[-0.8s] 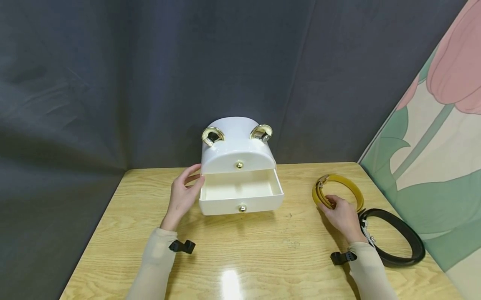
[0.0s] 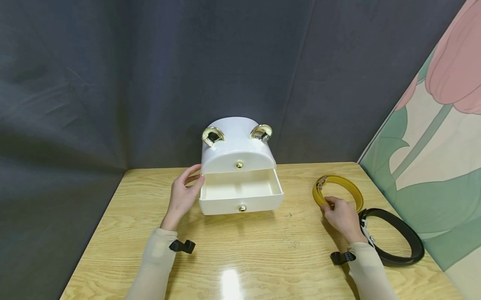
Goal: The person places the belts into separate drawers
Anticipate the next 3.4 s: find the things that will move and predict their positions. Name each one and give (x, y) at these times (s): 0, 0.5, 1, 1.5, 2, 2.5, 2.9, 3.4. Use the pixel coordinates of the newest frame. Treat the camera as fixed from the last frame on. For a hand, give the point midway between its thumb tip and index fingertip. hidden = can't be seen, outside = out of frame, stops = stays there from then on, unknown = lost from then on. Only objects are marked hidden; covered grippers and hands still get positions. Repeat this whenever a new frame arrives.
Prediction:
yellow coiled belt: (338, 195) (339, 194) (340, 193) (340, 190) (339, 187) (336, 187) (332, 187) (324, 186)
right hand: (330, 202) (333, 197) (336, 195) (336, 192) (336, 190) (334, 191) (331, 193) (325, 194)

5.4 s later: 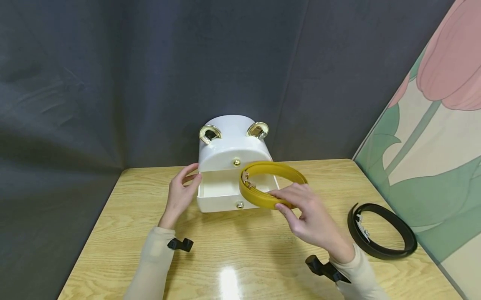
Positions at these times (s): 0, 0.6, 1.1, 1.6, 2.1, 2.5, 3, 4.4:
yellow coiled belt: (274, 185) (253, 192) (247, 187) (244, 181) (241, 179) stops
right hand: (277, 200) (262, 203) (255, 195) (250, 188) (248, 186) (247, 187) (245, 189) (244, 180)

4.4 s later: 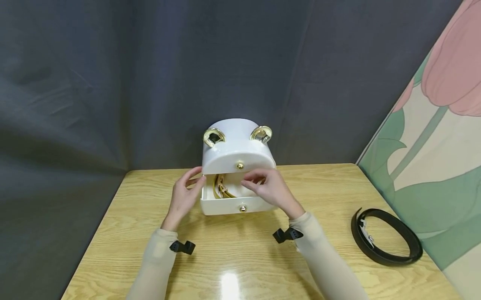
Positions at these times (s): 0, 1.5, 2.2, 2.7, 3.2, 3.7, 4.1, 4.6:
right hand: (247, 183) (248, 210) (248, 211) (248, 209) (248, 206) (248, 204) (247, 201) (246, 200)

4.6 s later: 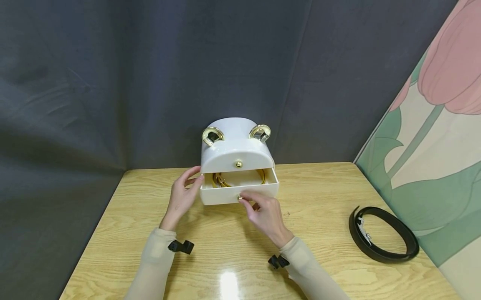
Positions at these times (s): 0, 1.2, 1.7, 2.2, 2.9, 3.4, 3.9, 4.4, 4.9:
white rectangular drawer with gold knob: (240, 189) (240, 187) (239, 186) (239, 185) (238, 184) (238, 182) stops
right hand: (245, 199) (245, 194) (244, 192) (243, 190) (243, 188) (243, 186) stops

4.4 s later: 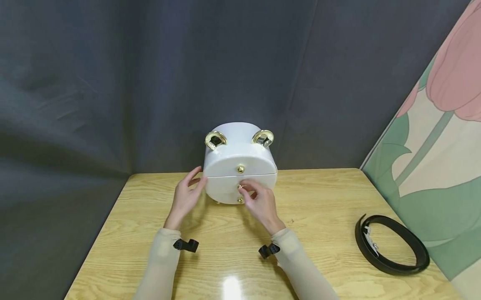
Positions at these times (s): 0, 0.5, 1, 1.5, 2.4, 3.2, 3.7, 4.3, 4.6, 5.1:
right hand: (245, 187) (245, 187) (246, 193) (241, 203) (242, 202) (242, 207) (242, 212) (243, 218) (243, 220) (244, 224)

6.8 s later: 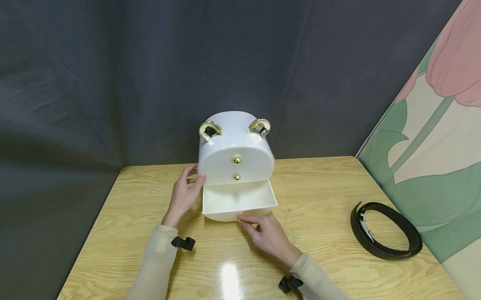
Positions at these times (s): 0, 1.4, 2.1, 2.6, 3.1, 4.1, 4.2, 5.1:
black coiled belt: (386, 230) (386, 230) (386, 230) (386, 230) (386, 230) (386, 229) (385, 228) (376, 220)
right hand: (245, 221) (313, 210) (354, 206) (370, 207) (364, 212) stops

